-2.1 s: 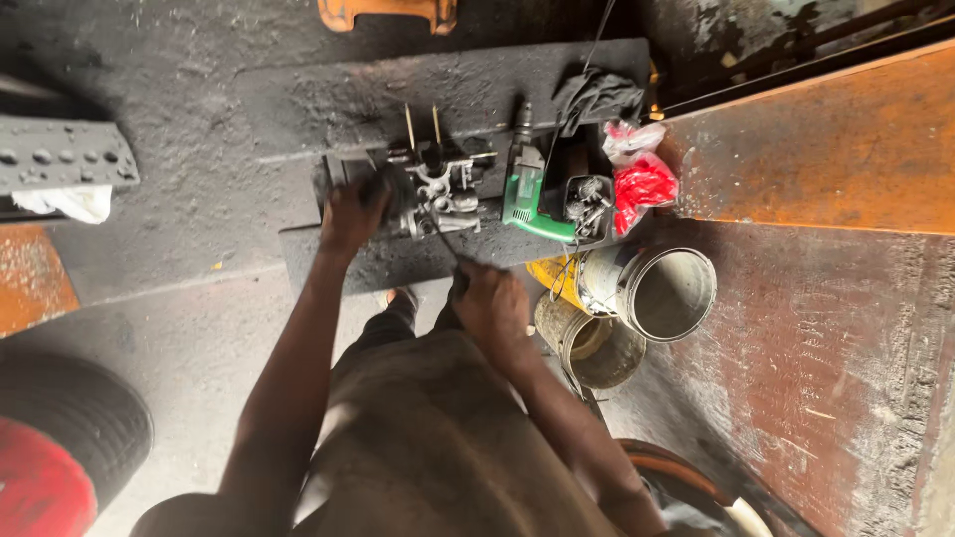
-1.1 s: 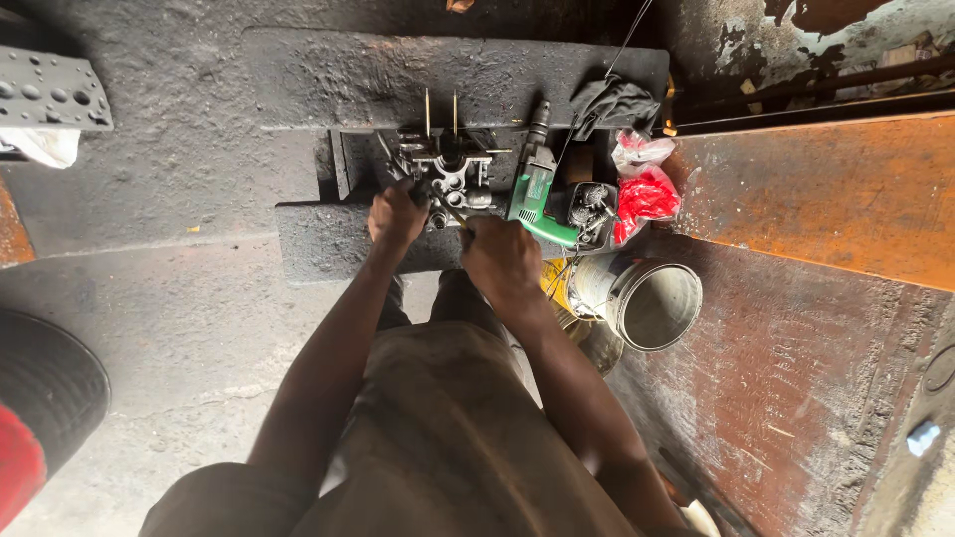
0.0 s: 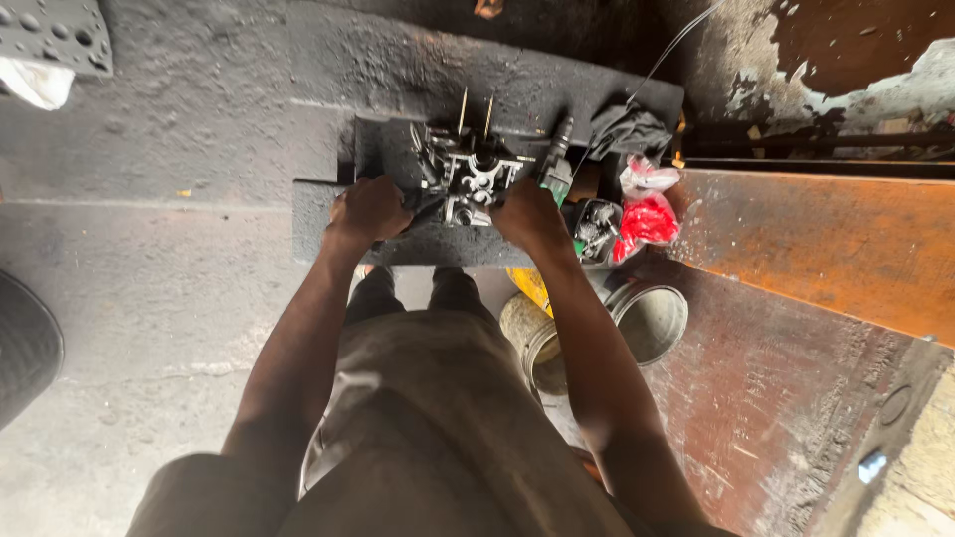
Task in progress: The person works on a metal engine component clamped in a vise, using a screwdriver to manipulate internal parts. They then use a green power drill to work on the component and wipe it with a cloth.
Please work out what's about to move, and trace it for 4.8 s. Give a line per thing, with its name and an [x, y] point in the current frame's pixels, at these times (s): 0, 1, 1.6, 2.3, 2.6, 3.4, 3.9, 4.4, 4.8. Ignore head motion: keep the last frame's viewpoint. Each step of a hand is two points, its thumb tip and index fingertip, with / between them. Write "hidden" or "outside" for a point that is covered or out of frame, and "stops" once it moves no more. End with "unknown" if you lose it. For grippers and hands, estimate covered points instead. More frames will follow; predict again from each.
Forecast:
green power drill: [555, 176] [555, 176] [555, 176] [555, 176] [555, 176] [550, 201] [544, 190] [544, 184] [579, 279]
screwdriver: [494, 200] [435, 274] [524, 278] hidden hidden hidden hidden hidden hidden
dark greasy cloth: [410, 218] [400, 220] [311, 204] [317, 215] stops
round wire brush drill attachment: hidden hidden hidden [282, 355] [306, 380] [396, 316] [438, 311] [380, 304] [403, 242]
left hand: [403, 214]/[398, 204] [398, 204]/[393, 186] [334, 196]/[315, 181] [321, 350]/[291, 333] [336, 373]/[311, 366] [417, 322]/[396, 302] [454, 308]/[435, 279] [396, 321]/[367, 296] [393, 254]/[393, 230]
right hand: [490, 210]/[511, 214] [452, 301]/[448, 272] [534, 308]/[534, 294] [594, 246]/[604, 234] [583, 229]/[596, 223] [548, 222]/[570, 213] [507, 237]/[546, 194] [527, 230]/[559, 178] [585, 335]/[596, 271]

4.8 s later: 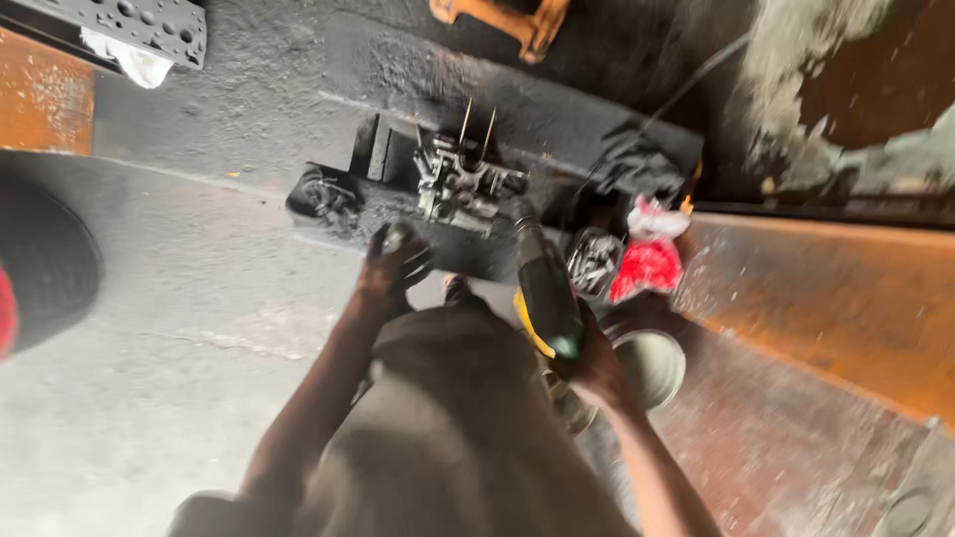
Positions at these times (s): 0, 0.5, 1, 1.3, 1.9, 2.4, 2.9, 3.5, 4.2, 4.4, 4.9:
green power drill: [546, 291] [492, 342] [484, 324] [488, 323] [502, 295] [500, 261] [519, 288] [497, 281] [486, 237] [508, 260] [501, 279]
round wire brush drill attachment: [397, 237] [426, 221] [428, 199] [441, 203] [473, 208] [471, 207] [475, 192] [474, 171] [473, 164] [491, 167] [494, 169]
left hand: [382, 244]/[391, 226] [435, 229]/[429, 212] [439, 192]/[440, 195] [464, 218]/[468, 222] [501, 243]/[503, 247] [501, 218]/[509, 227] [508, 218]/[505, 227] [502, 217]/[482, 219] [482, 184]/[492, 193] [510, 201]/[520, 210] [515, 215]/[516, 222]
right hand: [557, 361]/[579, 298] [508, 420]/[527, 342] [501, 401]/[521, 321] [510, 403]/[530, 325] [523, 353]/[537, 297] [525, 322]/[523, 243] [531, 337]/[552, 275] [502, 328]/[536, 272] [502, 297]/[530, 234] [509, 321]/[548, 262] [490, 332]/[531, 286]

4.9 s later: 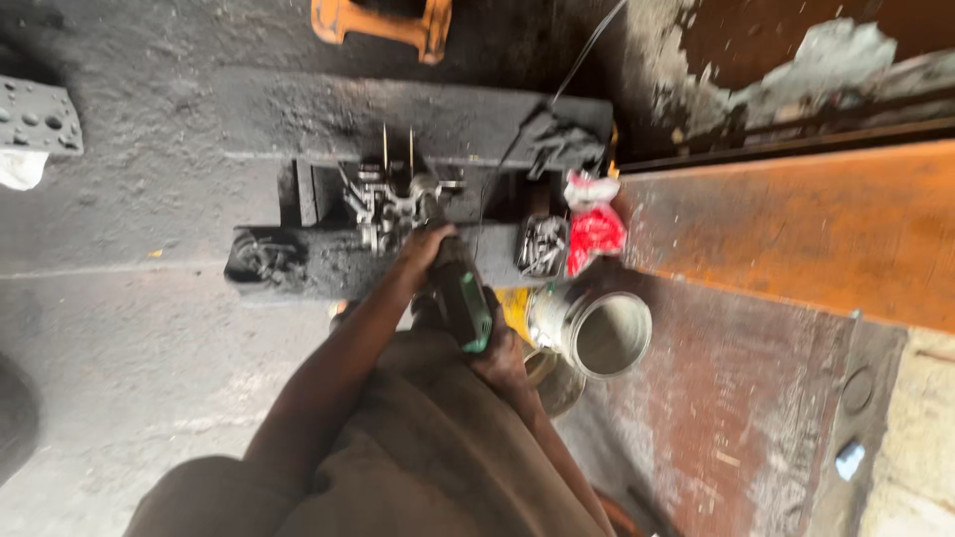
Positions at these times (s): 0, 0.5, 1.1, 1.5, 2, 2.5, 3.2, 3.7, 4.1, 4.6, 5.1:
green power drill: [458, 294] [453, 305] [422, 282] [437, 264] [454, 278] [468, 307] [448, 310] [436, 316] [448, 317] [442, 332] [442, 345]
round wire brush drill attachment: [422, 186] [426, 192] [372, 182] [386, 193] [394, 195] [412, 216] [388, 219] [426, 212] [439, 211] [424, 231] [428, 243]
left hand: [455, 224]/[458, 229] [455, 234]/[451, 232] [411, 211]/[414, 216] [410, 194]/[425, 199] [435, 212]/[443, 218] [456, 242]/[448, 246] [433, 238]/[432, 242] [447, 249]/[443, 254] [461, 248]/[460, 255] [454, 261]/[448, 270] [456, 275]/[453, 282]
right hand: [462, 343]/[489, 288] [448, 356]/[485, 304] [429, 337]/[454, 276] [457, 314]/[468, 256] [472, 326]/[479, 265] [469, 366]/[489, 309] [461, 363]/[483, 308] [424, 364]/[467, 318] [425, 362]/[480, 316] [428, 382]/[472, 330] [420, 388]/[471, 344]

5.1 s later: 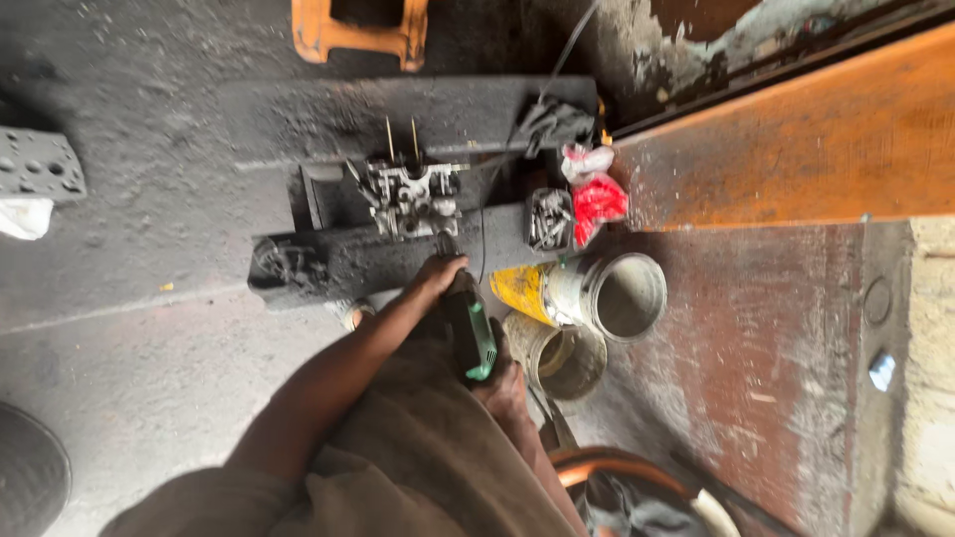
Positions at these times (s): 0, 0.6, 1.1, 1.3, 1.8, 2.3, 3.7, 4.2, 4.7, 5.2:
green power drill: [469, 324] [462, 322] [456, 314] [449, 313] [463, 306] [464, 299] [475, 313] [468, 300] [478, 288] [461, 303]
round wire brush drill attachment: [442, 227] [424, 236] [402, 242] [391, 240] [413, 240] [419, 216] [417, 245] [397, 245] [406, 248] [399, 252]
left hand: [470, 257]/[467, 267] [452, 261]/[452, 267] [434, 257]/[437, 266] [419, 247]/[426, 255] [442, 257]/[446, 263] [454, 264]/[447, 239] [453, 253]/[458, 261] [435, 253]/[440, 255] [442, 251]/[449, 253] [432, 266]/[445, 268]
right hand: [456, 363]/[499, 315] [464, 370]/[493, 313] [481, 359]/[489, 302] [468, 361]/[477, 296] [489, 350]/[498, 289] [487, 347]/[495, 278] [486, 360]/[504, 295] [498, 343]/[498, 287] [502, 328]/[498, 274] [479, 333]/[488, 280]

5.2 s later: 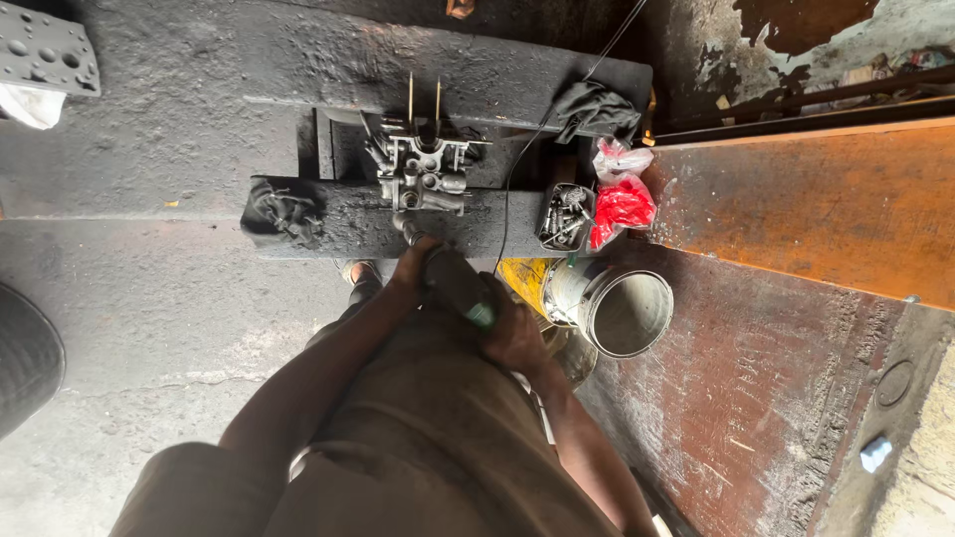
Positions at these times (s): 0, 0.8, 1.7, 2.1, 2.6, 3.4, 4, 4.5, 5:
green power drill: [457, 286] [471, 298] [478, 296] [471, 307] [481, 322] [458, 325] [441, 301] [449, 290] [462, 304]
round wire brush drill attachment: [403, 221] [434, 218] [458, 228] [440, 216] [451, 212] [451, 210] [433, 186] [456, 174] [462, 190]
left hand: [436, 241]/[450, 244] [454, 246]/[468, 253] [478, 244]/[488, 258] [463, 252]/[469, 263] [481, 261]/[477, 255] [474, 264]/[459, 249] [459, 229]/[447, 224] [470, 227]/[466, 224] [479, 239]/[462, 230]
right hand: [467, 324]/[488, 270] [471, 345]/[505, 286] [485, 348]/[514, 295] [470, 359]/[510, 306] [480, 363]/[514, 321] [440, 367]/[487, 327] [420, 353]/[474, 301] [432, 338]/[483, 294] [439, 352]/[492, 307]

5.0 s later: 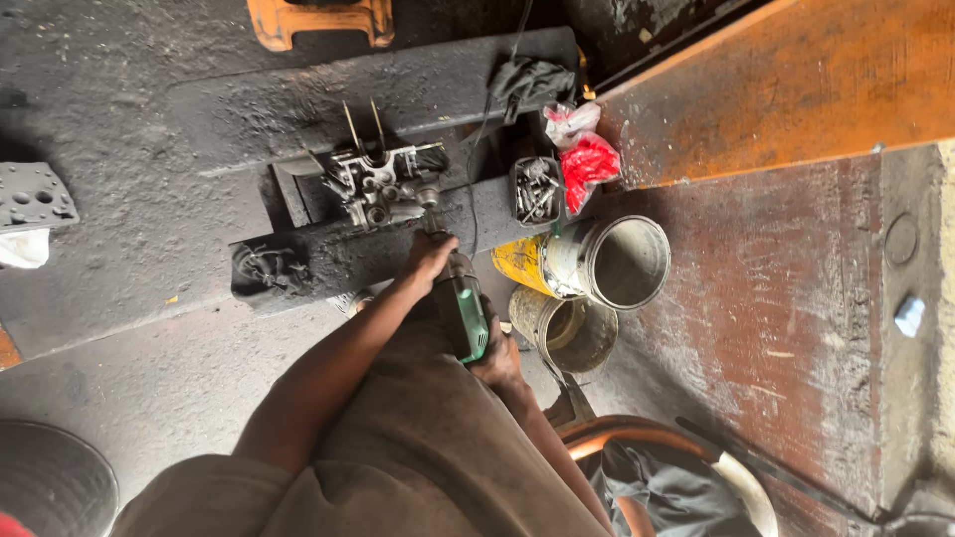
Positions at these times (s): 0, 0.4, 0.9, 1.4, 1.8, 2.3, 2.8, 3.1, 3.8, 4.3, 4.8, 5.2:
green power drill: [461, 304] [436, 282] [420, 231] [425, 244] [417, 259] [454, 266] [458, 280] [453, 275] [451, 281] [468, 283] [455, 263] [454, 263]
round wire brush drill attachment: [427, 197] [384, 180] [384, 179] [384, 178] [386, 185] [388, 195] [393, 201] [391, 199] [394, 205] [398, 197] [403, 170] [413, 166]
left hand: [457, 238]/[440, 235] [422, 208]/[419, 216] [407, 174]/[418, 185] [408, 194]/[420, 206] [408, 210]/[424, 221] [424, 215]/[434, 225] [434, 227]/[447, 239] [428, 223]/[450, 235] [429, 234]/[443, 241] [439, 229]/[445, 237] [441, 202]/[444, 211] [447, 199]/[444, 211]
right hand: [452, 356]/[490, 298] [444, 331]/[466, 266] [454, 271]/[446, 197] [450, 281]/[448, 200] [433, 284]/[435, 203] [467, 299]/[469, 216] [470, 311]/[476, 239] [457, 307]/[470, 230] [444, 309]/[461, 222] [479, 315]/[491, 245] [471, 311]/[485, 237] [469, 308]/[486, 249]

